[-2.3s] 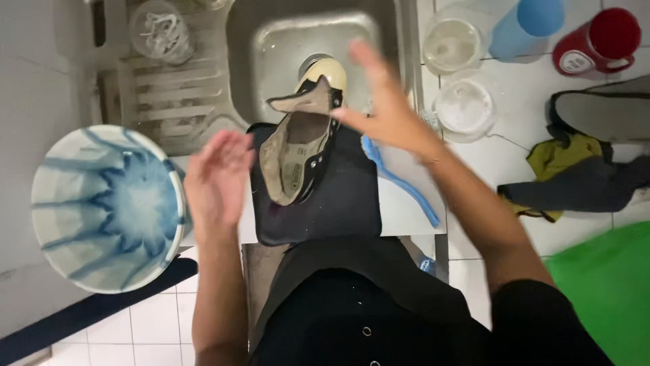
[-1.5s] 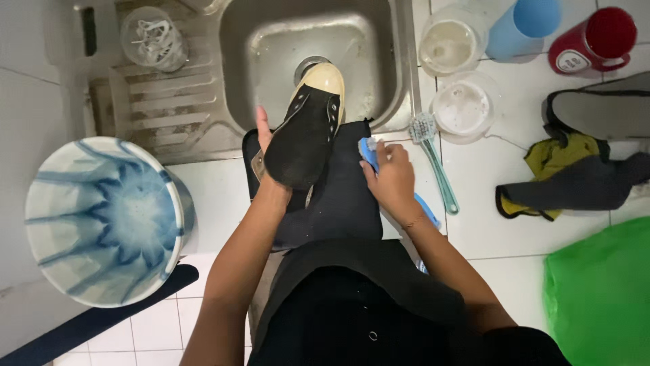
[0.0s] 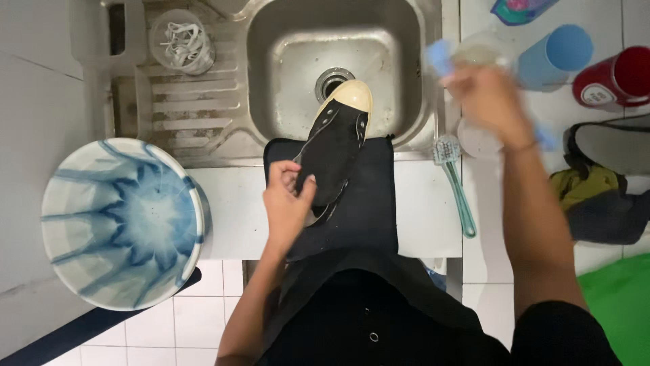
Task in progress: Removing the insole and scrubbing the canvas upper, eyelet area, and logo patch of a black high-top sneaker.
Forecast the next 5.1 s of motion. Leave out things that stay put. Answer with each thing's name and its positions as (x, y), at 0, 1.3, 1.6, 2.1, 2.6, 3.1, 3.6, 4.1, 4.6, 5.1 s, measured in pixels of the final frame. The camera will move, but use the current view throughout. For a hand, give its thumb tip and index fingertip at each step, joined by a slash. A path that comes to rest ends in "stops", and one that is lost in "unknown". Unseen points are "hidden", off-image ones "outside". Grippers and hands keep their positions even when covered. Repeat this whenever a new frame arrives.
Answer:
black high-top sneaker: (331, 150) (324, 157) (325, 155) (326, 169) (325, 166) (330, 171) (321, 140) (326, 164) (293, 162) (294, 165)
blue scrub brush: (487, 94) (401, 108) (400, 122) (409, 117) (395, 164) (383, 134) (391, 79) (374, 107) (342, 153) (338, 202)
left hand: (312, 181)/(299, 176) (250, 95)/(263, 89) (348, 86)/(361, 100) (337, 79)/(364, 95) (336, 88)/(361, 94) (326, 88)/(346, 97) (318, 31)/(338, 34) (311, 48)/(335, 66) (282, 88)/(273, 62) (243, 94)/(228, 80)
right hand: (455, 88)/(443, 88) (369, 117)/(367, 109) (371, 125)/(365, 104) (385, 123)/(374, 100) (376, 161)/(371, 137) (366, 135)/(355, 107) (373, 83)/(344, 41) (362, 104)/(327, 83) (330, 159)/(285, 128) (331, 205)/(309, 184)

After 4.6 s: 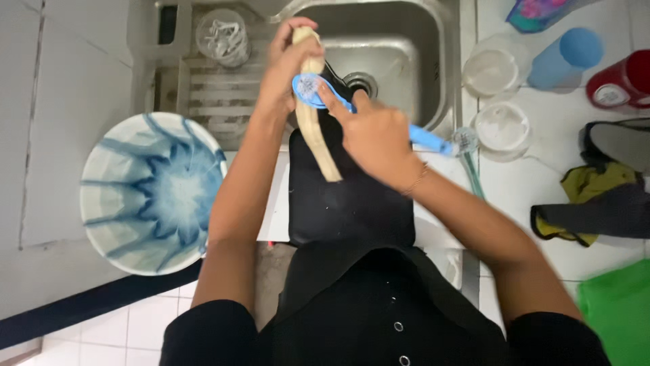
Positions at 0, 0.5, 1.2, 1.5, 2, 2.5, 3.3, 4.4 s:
black high-top sneaker: (327, 117) (327, 122) (326, 127) (326, 126) (327, 131) (333, 160) (312, 170) (315, 177)
blue scrub brush: (371, 115) (360, 175) (368, 202) (347, 167) (341, 160) (342, 105) (358, 129) (354, 147)
left hand: (320, 57)/(314, 33) (285, 61)/(273, 48) (281, 69)/(266, 57) (288, 81)/(275, 59) (248, 78)/(298, 76) (267, 92)/(308, 73) (282, 167)/(287, 106) (281, 185)/(270, 156)
right hand: (357, 127)/(321, 90) (352, 182)/(334, 156) (354, 202)/(344, 179) (332, 168)/(327, 146) (318, 163)/(301, 139) (317, 119)/(288, 140) (340, 144)/(338, 141) (338, 160)/(316, 154)

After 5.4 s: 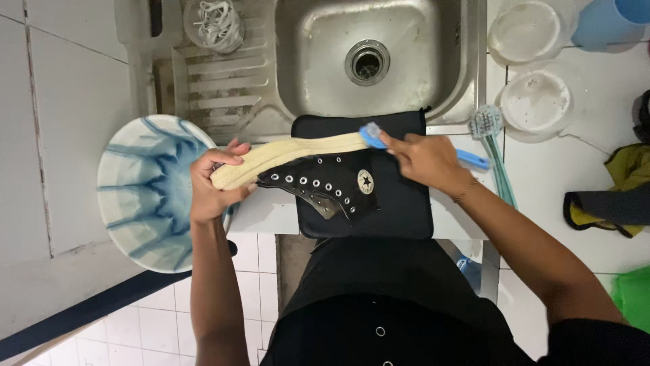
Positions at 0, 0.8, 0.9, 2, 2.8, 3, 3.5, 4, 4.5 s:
black high-top sneaker: (310, 173) (303, 168) (303, 167) (311, 140) (299, 99) (303, 95) (305, 100) (318, 101) (310, 181)
blue scrub brush: (421, 148) (436, 150) (420, 151) (359, 123) (332, 155) (320, 145) (334, 161) (326, 130) (408, 42)
left hand: (260, 192)/(241, 168) (247, 184)/(223, 161) (236, 185)/(212, 168) (259, 116)/(255, 77) (227, 113)/(242, 77) (228, 116)/(245, 81) (228, 114)/(242, 81) (235, 128)/(264, 93) (284, 176)/(271, 123)
right hand: (392, 157)/(384, 151) (401, 156)/(396, 147) (397, 147)/(397, 126) (315, 117)/(322, 43) (311, 155)/(292, 121) (304, 145)/(282, 108) (313, 162)/(303, 128) (290, 125)/(271, 79) (392, 55)/(367, 25)

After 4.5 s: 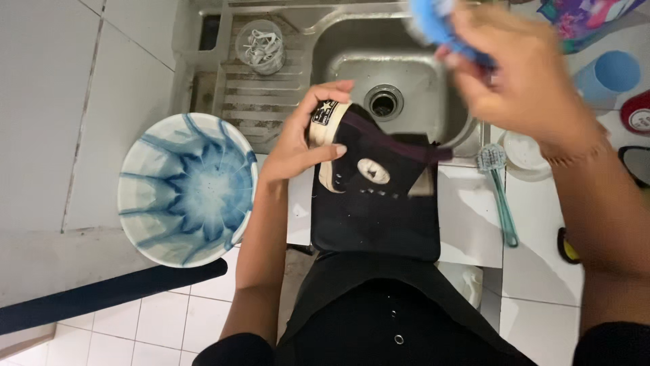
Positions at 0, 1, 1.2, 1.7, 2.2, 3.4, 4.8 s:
black high-top sneaker: (371, 158) (369, 164) (369, 164) (350, 176) (336, 167) (319, 158) (359, 134)
blue scrub brush: (472, 51) (362, 74) (364, 70) (361, 84) (364, 108) (398, 138) (566, 87)
left hand: (347, 152)/(347, 105) (276, 162)/(315, 91) (275, 153)/(311, 89) (303, 112)/(306, 136) (299, 107)/(301, 125) (261, 113)/(272, 125) (335, 126)/(306, 95)
right hand: (458, 60)/(441, 37) (320, 110)/(345, 121) (303, 115)/(346, 115) (315, 100)/(336, 112) (330, 102)/(337, 126) (367, 131)/(372, 153) (573, 80)/(567, 106)

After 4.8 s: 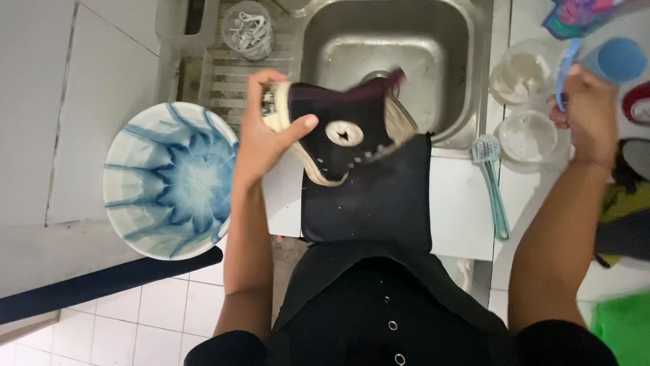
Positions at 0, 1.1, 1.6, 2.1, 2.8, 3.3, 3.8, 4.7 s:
black high-top sneaker: (338, 130) (373, 162) (373, 162) (377, 151) (375, 157) (376, 170) (376, 171) (373, 176)
blue scrub brush: (565, 76) (570, 84) (588, 91) (456, 137) (406, 191) (480, 115) (472, 98) (440, 92)
left hand: (314, 121)/(284, 87) (329, 226)/(316, 184) (321, 186)/(315, 192) (374, 155)/(369, 159) (367, 134)/(378, 124) (396, 145)/(406, 142) (399, 156)/(405, 143) (404, 154)/(407, 144)
right hand: (573, 68)/(565, 97) (518, 73)/(531, 72) (543, 56)/(551, 54) (409, 170)/(427, 135) (370, 197)/(379, 153) (418, 131)/(431, 139) (415, 108)/(427, 125) (399, 122)/(412, 136)

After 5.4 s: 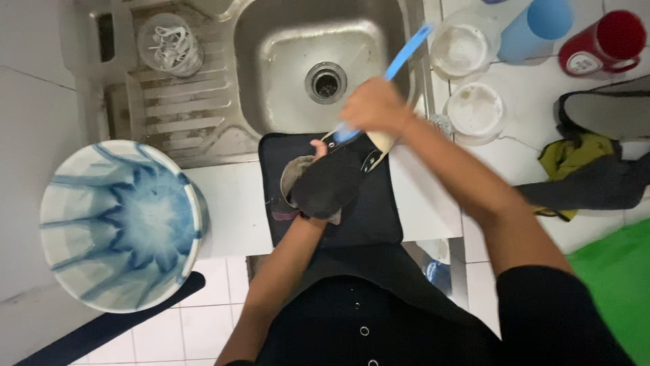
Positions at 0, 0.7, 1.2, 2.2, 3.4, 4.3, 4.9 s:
blue scrub brush: (384, 83) (424, 97) (414, 108) (425, 102) (433, 109) (426, 98) (415, 96)
left hand: (358, 155)/(359, 148) (356, 150)/(355, 148) (341, 126)/(329, 144) (332, 137)/(347, 138) (338, 135)/(363, 141) (332, 127)/(368, 139) (331, 131)/(362, 138)
right hand: (344, 115)/(363, 126) (372, 114)/(383, 122) (364, 118)/(373, 131) (373, 122)/(385, 130) (378, 120)/(390, 140) (375, 115)/(388, 124) (360, 130)/(385, 141)

